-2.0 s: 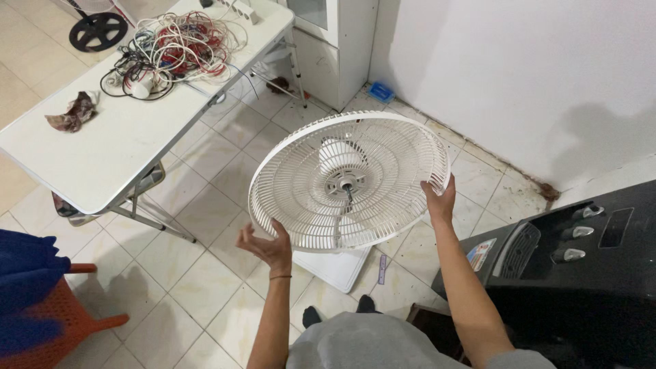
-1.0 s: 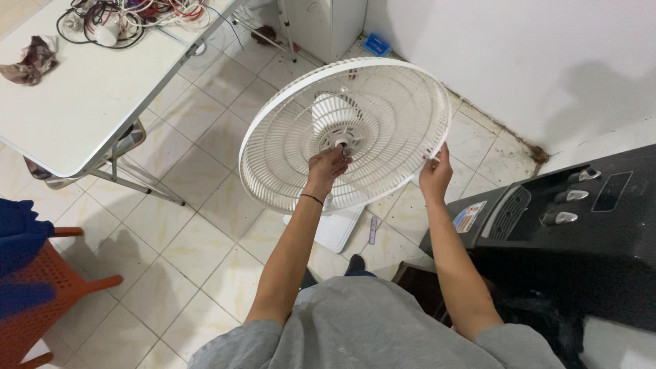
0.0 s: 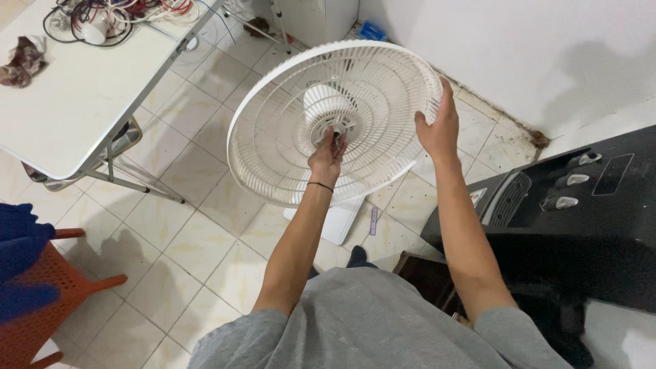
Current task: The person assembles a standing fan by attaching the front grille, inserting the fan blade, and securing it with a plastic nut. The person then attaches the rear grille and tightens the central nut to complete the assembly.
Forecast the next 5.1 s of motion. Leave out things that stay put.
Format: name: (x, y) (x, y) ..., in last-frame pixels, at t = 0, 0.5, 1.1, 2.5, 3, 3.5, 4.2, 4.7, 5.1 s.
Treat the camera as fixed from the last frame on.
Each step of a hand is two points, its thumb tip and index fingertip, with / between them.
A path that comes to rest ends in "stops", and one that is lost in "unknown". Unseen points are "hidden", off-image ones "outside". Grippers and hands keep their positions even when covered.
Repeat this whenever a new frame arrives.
white rear fan grille: (335, 125) (337, 120) (332, 117) (330, 117) (333, 117) (338, 119) (330, 117) (347, 153) (347, 153)
left hand: (329, 131)/(332, 134) (329, 128)/(332, 132) (328, 126)/(328, 130) (325, 125)/(325, 131) (328, 125)/(330, 131) (331, 130)/(335, 132) (322, 139)/(348, 147) (393, 189)/(405, 189) (442, 271)/(452, 266)
right hand: (416, 114)/(443, 78) (421, 125)/(459, 84) (395, 166)/(426, 144) (403, 135)/(426, 122) (399, 147)/(432, 127) (345, 143)/(358, 116) (344, 150)/(360, 122) (404, 202)/(435, 185) (447, 294)/(484, 297)

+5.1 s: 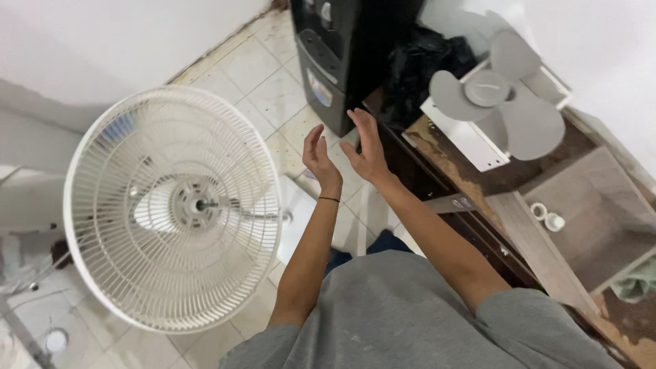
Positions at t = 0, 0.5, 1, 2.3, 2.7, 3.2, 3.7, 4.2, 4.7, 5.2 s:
white plastic ring nut: (538, 211) (538, 211) (538, 211) (513, 166) (513, 163) (510, 153) (494, 143) (388, 150) (274, 169) (184, 195)
left hand: (321, 139)/(321, 127) (459, 162)/(461, 149) (549, 190)/(551, 179) (502, 164)/(504, 163) (510, 160)/(510, 159) (502, 143)/(503, 147) (475, 133)/(487, 136) (367, 151)/(379, 144) (265, 182)/(269, 173) (198, 215)/(206, 205)
right hand: (340, 143)/(349, 111) (473, 180)/(494, 151) (554, 206)/(582, 189) (521, 166)/(537, 152) (518, 167)/(531, 152) (512, 157)/(524, 139) (491, 148)/(508, 130) (383, 162)/(385, 137) (276, 181)/(265, 158) (191, 206)/(171, 187)

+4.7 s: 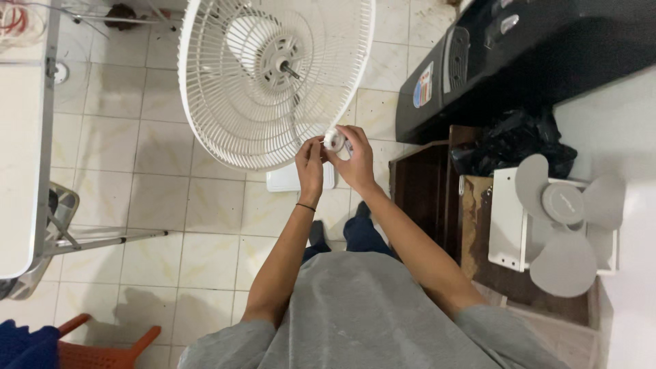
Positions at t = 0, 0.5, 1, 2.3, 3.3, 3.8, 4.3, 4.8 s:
white rear fan grille: (277, 67) (277, 67) (244, 72) (253, 74) (232, 75) (211, 86) (214, 91) (227, 89)
white plastic ring nut: (334, 140) (246, 89) (227, 76) (234, 80) (253, 85) (257, 85) (247, 93) (251, 77)
left hand: (316, 142)/(325, 138) (240, 114)/(253, 112) (224, 106)/(240, 101) (232, 108)/(246, 100) (229, 102)/(237, 96) (178, 117)/(225, 112) (192, 118)/(209, 123) (194, 117)/(222, 119)
right hand: (326, 151)/(337, 127) (246, 105)/(247, 76) (227, 96)/(232, 68) (226, 91)/(244, 71) (268, 84)/(257, 78) (273, 82)/(259, 74) (259, 89)/(245, 70) (265, 68)/(242, 61)

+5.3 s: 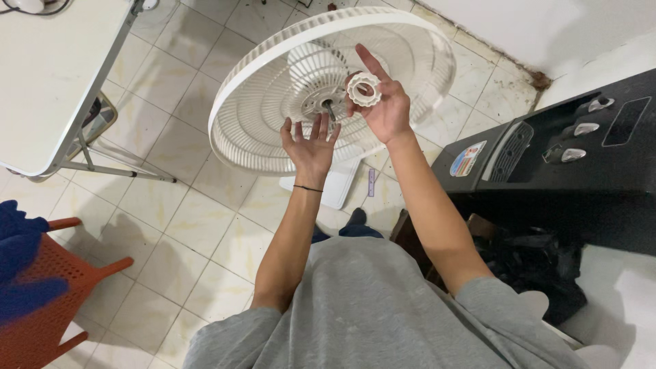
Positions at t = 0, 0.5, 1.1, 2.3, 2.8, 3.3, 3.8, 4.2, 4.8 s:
white rear fan grille: (330, 94) (329, 88) (305, 68) stops
white plastic ring nut: (364, 89) (351, 89) (360, 107) outside outside outside outside outside outside
left hand: (287, 121)/(298, 118) (301, 120)/(290, 100) (327, 127)/(304, 104) (415, 282)/(417, 285) (388, 341)/(394, 333) (389, 335)/(386, 333) (386, 351)/(390, 344) (397, 366)/(399, 360) (429, 363)/(428, 364)
right hand: (384, 85)/(359, 47) (361, 96)/(353, 61) (361, 111)/(357, 83) (408, 306)/(433, 298) (382, 364)/(400, 365) (364, 365)/(381, 365) (371, 359)/(384, 356) outside outside

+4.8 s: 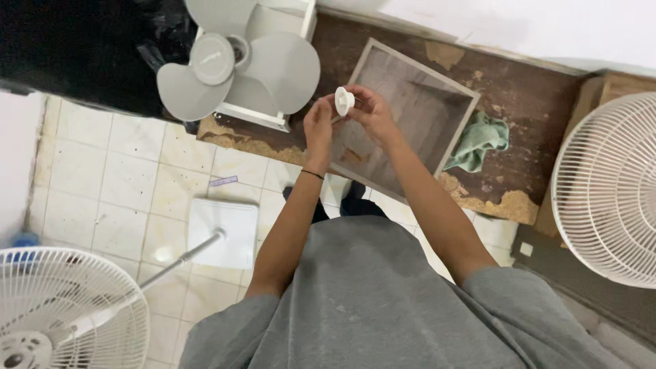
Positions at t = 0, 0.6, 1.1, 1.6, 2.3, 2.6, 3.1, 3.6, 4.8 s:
white plastic blade cap: (343, 100) (99, 35) outside outside outside outside outside outside outside
left hand: (323, 101)/(337, 97) (194, 90)/(210, 59) (77, 153)/(78, 118) (60, 223)/(55, 196) (7, 243)/(8, 229) (1, 247)/outside outside outside/(3, 242) (11, 250)/(12, 242)
right hand: (347, 111)/(346, 92) (256, 56)/(249, 38) (111, 110)/(89, 92) (40, 201)/(13, 195) outside outside outside outside outside

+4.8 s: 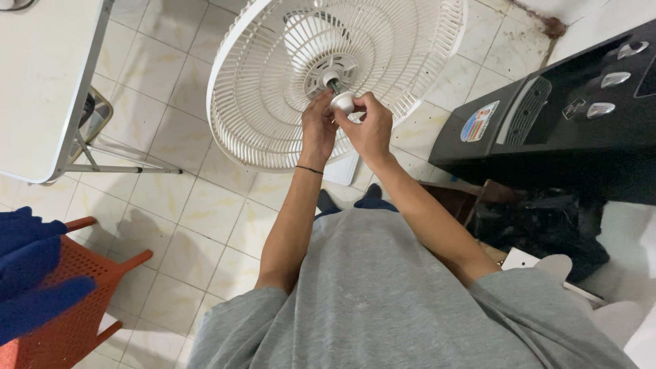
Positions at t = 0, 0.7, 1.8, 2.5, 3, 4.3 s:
white plastic blade cap: (342, 104) (346, 102) (338, 102) (335, 101) (341, 103) (353, 127)
left hand: (326, 98)/(330, 90) (337, 101)/(331, 89) (324, 97)/(328, 88) (323, 103)/(329, 103) (333, 105)/(335, 105) (332, 126)/(349, 124)
right hand: (337, 109)/(353, 106) (358, 99)/(357, 99) (344, 105)/(351, 100) (342, 106)/(348, 95) (344, 114)/(344, 85) (345, 133)/(356, 111)

